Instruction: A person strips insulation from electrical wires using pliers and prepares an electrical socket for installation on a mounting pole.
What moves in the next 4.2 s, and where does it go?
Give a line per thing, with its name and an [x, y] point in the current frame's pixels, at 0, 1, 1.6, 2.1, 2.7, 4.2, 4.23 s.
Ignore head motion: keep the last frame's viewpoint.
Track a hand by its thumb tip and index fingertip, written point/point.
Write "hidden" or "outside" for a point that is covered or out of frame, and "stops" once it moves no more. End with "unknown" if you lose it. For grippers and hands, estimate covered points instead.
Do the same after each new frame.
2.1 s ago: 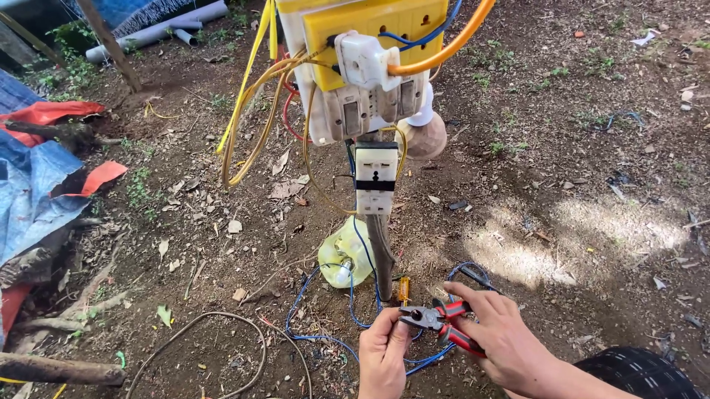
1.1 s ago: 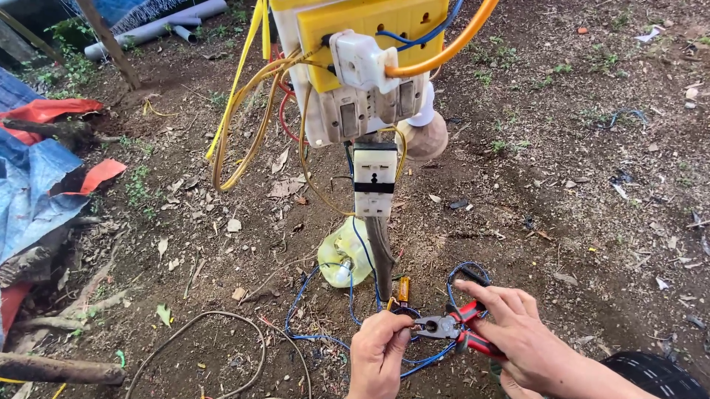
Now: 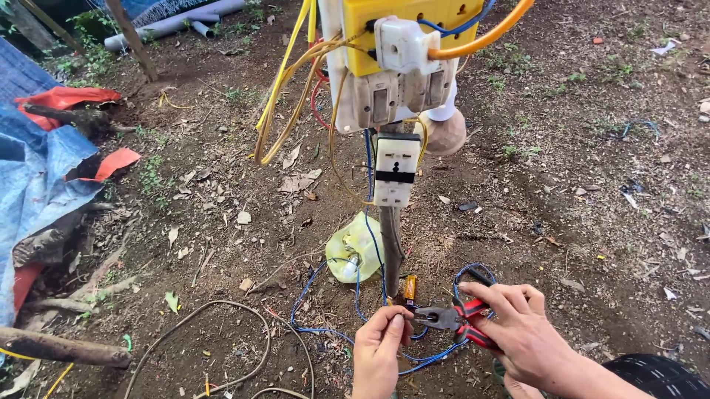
red-handled pliers: [457, 321] [462, 336] [459, 327] [460, 334] [458, 327] stops
short yellow wire: [406, 315] [418, 328] [413, 317] [415, 314] [405, 311] stops
left hand: [400, 317]/[412, 318] [418, 332]/[429, 337] [415, 329]/[423, 331] [419, 326]/[428, 332] [405, 315]/[413, 316] [409, 319]/[415, 322] [409, 320]/[416, 322]
right hand: [484, 337]/[469, 321] [474, 364]/[456, 358] [476, 367]/[448, 337] [476, 361]/[462, 357] [471, 346]/[453, 335] stops

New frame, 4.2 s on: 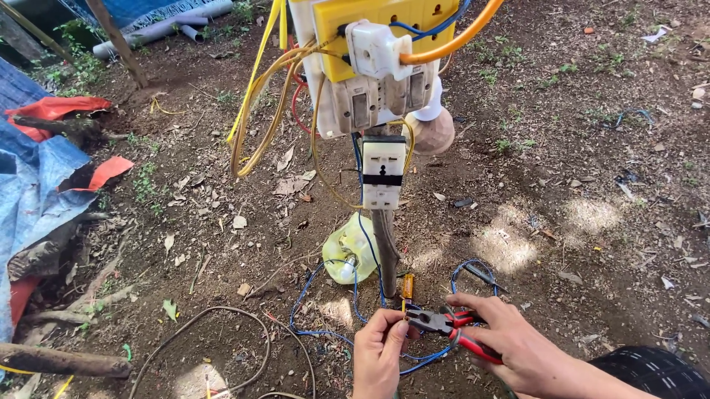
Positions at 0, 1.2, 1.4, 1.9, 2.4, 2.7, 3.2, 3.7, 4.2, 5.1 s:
red-handled pliers: [451, 327] [447, 321] [447, 321] [455, 332] [450, 328] [453, 330] [456, 333] stops
short yellow wire: [404, 311] [374, 305] [376, 307] [387, 314] [384, 313] [381, 315] [378, 318] [379, 318] [382, 322] [398, 321]
left hand: [405, 322]/[411, 324] [391, 319]/[396, 311] [395, 322]/[398, 313] [406, 328]/[409, 321] [394, 322]/[400, 318] [400, 327]/[404, 321] [409, 330]/[407, 330] [407, 332]/[407, 330] [410, 335]/[410, 332] [412, 338]/[418, 330]
right hand: [464, 349]/[447, 334] [463, 339]/[460, 325] [466, 337]/[461, 323] [471, 344]/[468, 334] [466, 347]/[453, 332] [468, 344]/[456, 332] [485, 339]/[468, 331] [503, 353]/[471, 331] [494, 341]/[487, 337] [480, 340]/[477, 333]

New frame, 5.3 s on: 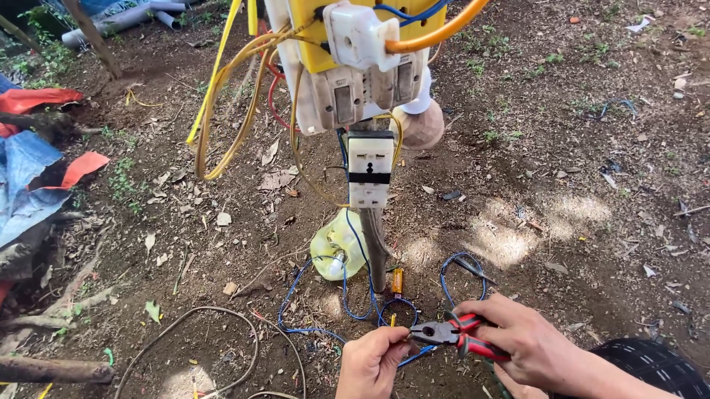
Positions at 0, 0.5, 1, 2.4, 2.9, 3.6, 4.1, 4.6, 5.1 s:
red-handled pliers: [456, 335] [447, 320] [448, 328] [453, 315] [456, 334] [447, 328] [449, 328] [444, 330] [441, 335]
short yellow wire: [393, 323] [387, 312] [403, 332] [386, 336] [395, 360] [391, 360] [400, 355] [390, 344] [375, 323]
left hand: [406, 342]/[410, 335] [398, 326]/[407, 328] [406, 336]/[420, 337] [390, 323]/[404, 328] [404, 337]/[418, 347] [398, 329]/[407, 330] [400, 327]/[410, 324] [363, 313]/[366, 309] [348, 312]/[350, 311]
right hand: [476, 345]/[467, 341] [464, 341]/[452, 327] [464, 347]/[444, 330] [464, 354]/[443, 327] [467, 365]/[457, 357] [467, 359]/[447, 339] [468, 361]/[453, 345] [466, 372]/[447, 347] [465, 365]/[443, 348]

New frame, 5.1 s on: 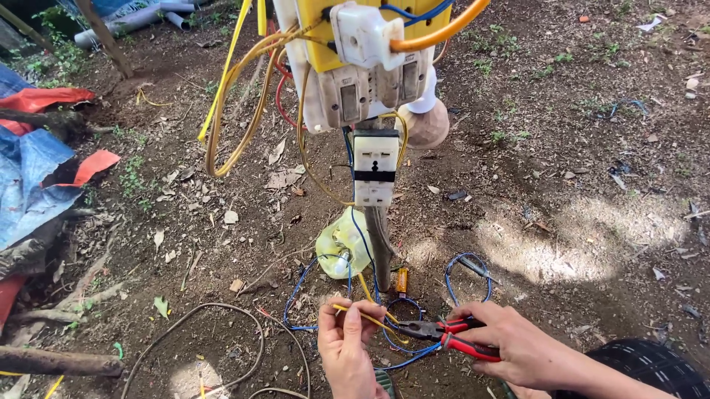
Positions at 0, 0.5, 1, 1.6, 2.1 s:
red-handled pliers: [443, 334] [439, 319] [463, 288] [457, 318] [461, 307]
short yellow wire: [377, 320] [388, 304] [437, 248] [410, 332] [434, 266]
left hand: [350, 309]/[352, 308] [377, 313]/[375, 312] [442, 340]/[447, 330] [427, 328]/[440, 317] [415, 315]/[426, 313]
right hand: [466, 363]/[444, 346] [464, 345]/[444, 322] [468, 330]/[453, 302] [474, 326]/[468, 315] [468, 337]/[455, 316]

